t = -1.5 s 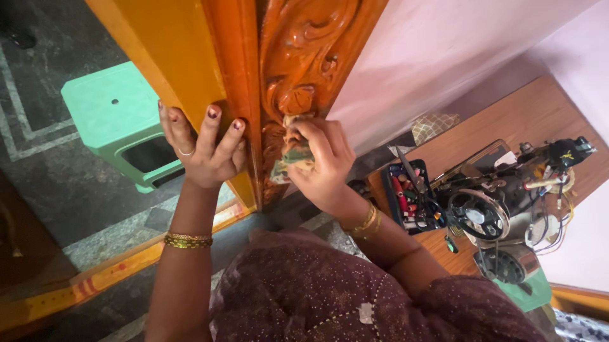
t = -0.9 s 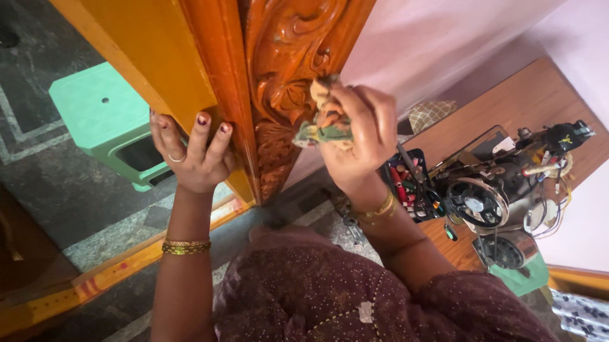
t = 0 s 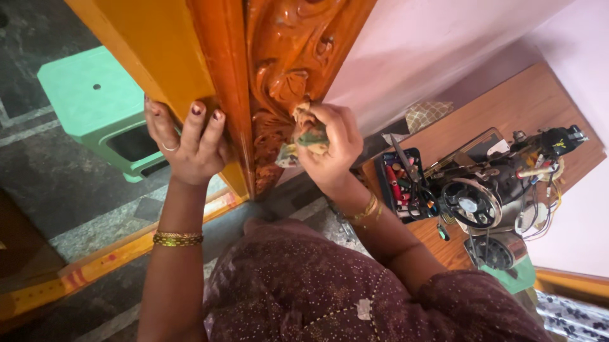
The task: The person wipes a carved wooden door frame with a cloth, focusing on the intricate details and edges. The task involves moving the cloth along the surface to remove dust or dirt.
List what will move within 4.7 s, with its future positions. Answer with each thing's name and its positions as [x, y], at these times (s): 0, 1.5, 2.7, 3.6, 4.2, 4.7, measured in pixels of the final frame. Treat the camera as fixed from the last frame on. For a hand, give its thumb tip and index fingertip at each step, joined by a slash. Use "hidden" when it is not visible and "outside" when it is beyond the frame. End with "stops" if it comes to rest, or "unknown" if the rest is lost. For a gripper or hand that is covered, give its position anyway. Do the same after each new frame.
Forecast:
green and yellow cloth: [304, 138] [251, 157] [244, 212] [254, 169] stops
left hand: [214, 123]/[222, 110] [215, 136]/[201, 110] [244, 225]/[240, 208] [253, 192]/[238, 173] [246, 186]/[245, 174] [247, 184]/[239, 167]
right hand: [300, 127]/[311, 110] [247, 148]/[247, 129] [237, 203]/[229, 195] [265, 189]/[267, 170] [261, 180]/[261, 165] [261, 180]/[259, 161]

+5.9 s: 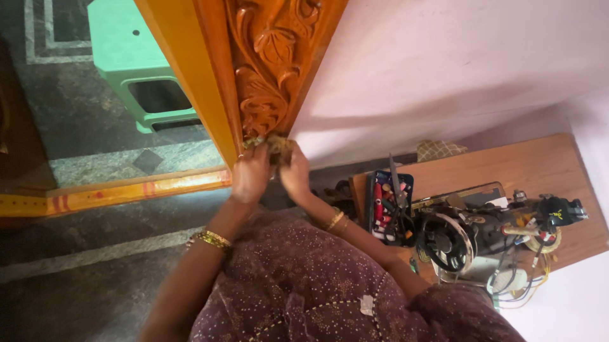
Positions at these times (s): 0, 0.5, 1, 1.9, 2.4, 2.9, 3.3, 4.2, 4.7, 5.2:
green and yellow cloth: [272, 147] [287, 131] [277, 151] [279, 163] [263, 163] [274, 159] [260, 163] [269, 161] [282, 157] [276, 157]
left hand: [268, 157]/[264, 146] [274, 145]/[272, 135] [253, 163]/[253, 158] [239, 198]/[230, 182] [238, 200]/[233, 185] [240, 200]/[238, 183] [240, 201]/[237, 184] [253, 193]/[251, 176] [244, 197]/[242, 178] [246, 198]/[242, 180]
right hand: [281, 155]/[282, 145] [284, 151]/[290, 132] [270, 160]/[280, 147] [299, 131]/[313, 127] [282, 135]/[290, 129] [301, 127]/[307, 121] [283, 141]/[289, 135] [272, 123]/[279, 117] [302, 109]/[306, 103] [289, 109]/[294, 106]

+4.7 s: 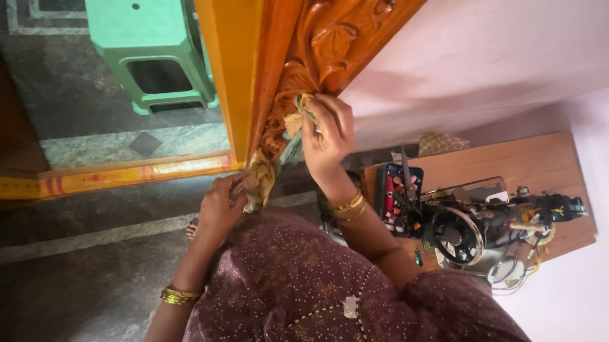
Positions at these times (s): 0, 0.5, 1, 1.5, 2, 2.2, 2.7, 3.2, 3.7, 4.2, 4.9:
green and yellow cloth: [281, 155] [275, 155] [274, 155] [268, 157] [258, 165] [258, 168] [265, 168] [250, 170] [254, 168] [252, 171] [248, 165]
left hand: [242, 194]/[240, 174] [244, 195]/[240, 176] [244, 195]/[239, 178] [243, 197]/[239, 180] [238, 206]/[235, 189] [242, 207]/[238, 190] [238, 207]/[236, 190] [240, 207]/[237, 192] [240, 208]/[237, 191] [235, 208]/[232, 191] [239, 205]/[237, 189]
right hand: [302, 106]/[307, 101] [288, 106]/[294, 103] [298, 117]/[303, 111] [281, 126]/[284, 113] [277, 144]/[282, 137] [275, 144]/[279, 136] [297, 131]/[303, 125] [269, 138]/[271, 136] [266, 136]/[269, 126] [268, 140]/[271, 131] [269, 130]/[266, 136]

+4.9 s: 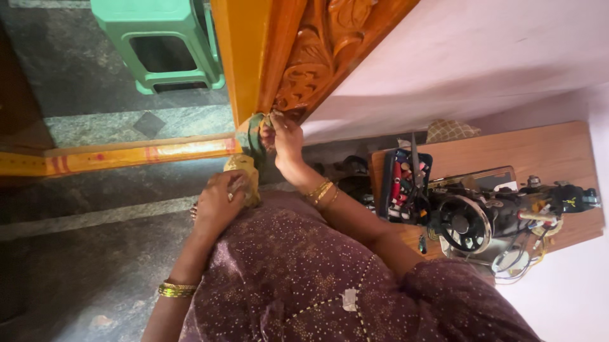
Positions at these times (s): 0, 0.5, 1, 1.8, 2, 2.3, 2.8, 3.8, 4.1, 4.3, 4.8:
green and yellow cloth: [251, 149] [249, 149] [249, 150] [259, 150] [260, 150] [260, 149] [261, 148] [262, 158] [266, 151] [268, 152] [271, 164]
right hand: [274, 113]/[270, 119] [272, 116]/[268, 120] [271, 114]/[265, 119] [285, 114]/[279, 119] [287, 107]/[279, 114] [290, 109]/[281, 113] [287, 111]/[280, 116] [273, 114]/[277, 110] [282, 107]/[289, 104] [296, 110]/[298, 103] [297, 123]/[302, 122]

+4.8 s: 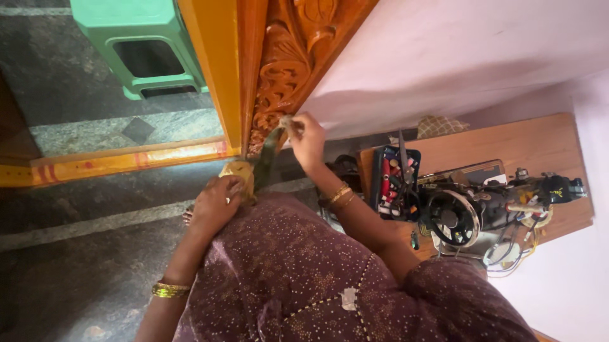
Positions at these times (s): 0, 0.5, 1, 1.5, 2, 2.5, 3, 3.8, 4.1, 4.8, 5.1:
green and yellow cloth: [263, 161] [256, 161] [247, 165] [245, 166] [246, 165] [246, 165] [251, 162] [252, 171] [248, 170] stops
left hand: [240, 192]/[236, 179] [236, 197]/[232, 183] [233, 199]/[229, 185] [233, 199]/[229, 185] [228, 202]/[225, 189] [226, 203]/[222, 190] [235, 198]/[233, 184] [234, 203]/[231, 189] [233, 205]/[229, 192] [227, 208]/[222, 196] [228, 208]/[223, 197]
right hand: [287, 119]/[292, 118] [272, 120]/[275, 113] [269, 119]/[270, 119] [261, 121]/[263, 124] [272, 121]/[274, 120] [281, 115]/[283, 116] [276, 115]/[274, 116] [254, 124]/[255, 123] [253, 129]/[255, 128] [258, 122]/[258, 123] [257, 131]/[257, 131]

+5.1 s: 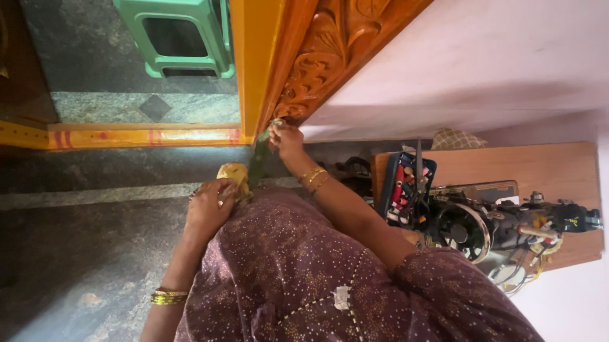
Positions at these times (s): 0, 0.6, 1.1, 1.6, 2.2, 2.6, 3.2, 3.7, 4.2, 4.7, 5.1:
green and yellow cloth: [255, 161] [254, 158] [254, 162] [256, 159] [256, 159] [252, 154] [245, 121] [251, 113] stops
left hand: [232, 195]/[228, 182] [233, 195]/[231, 181] [233, 194]/[230, 183] [233, 194]/[231, 180] [232, 193]/[228, 180] [224, 174]/[218, 163] [245, 57]/[192, 12] [275, 72]/outside [274, 65]/outside stops
right hand: [272, 121]/[273, 121] [286, 117]/[287, 116] [277, 122]/[282, 121] [284, 118]/[290, 119] [283, 118]/[288, 119] [289, 119]/[292, 119] [297, 117]/[300, 119] [294, 116]/[296, 115] [284, 112]/[290, 115] [288, 112]/[283, 111] [281, 111]/[281, 108]

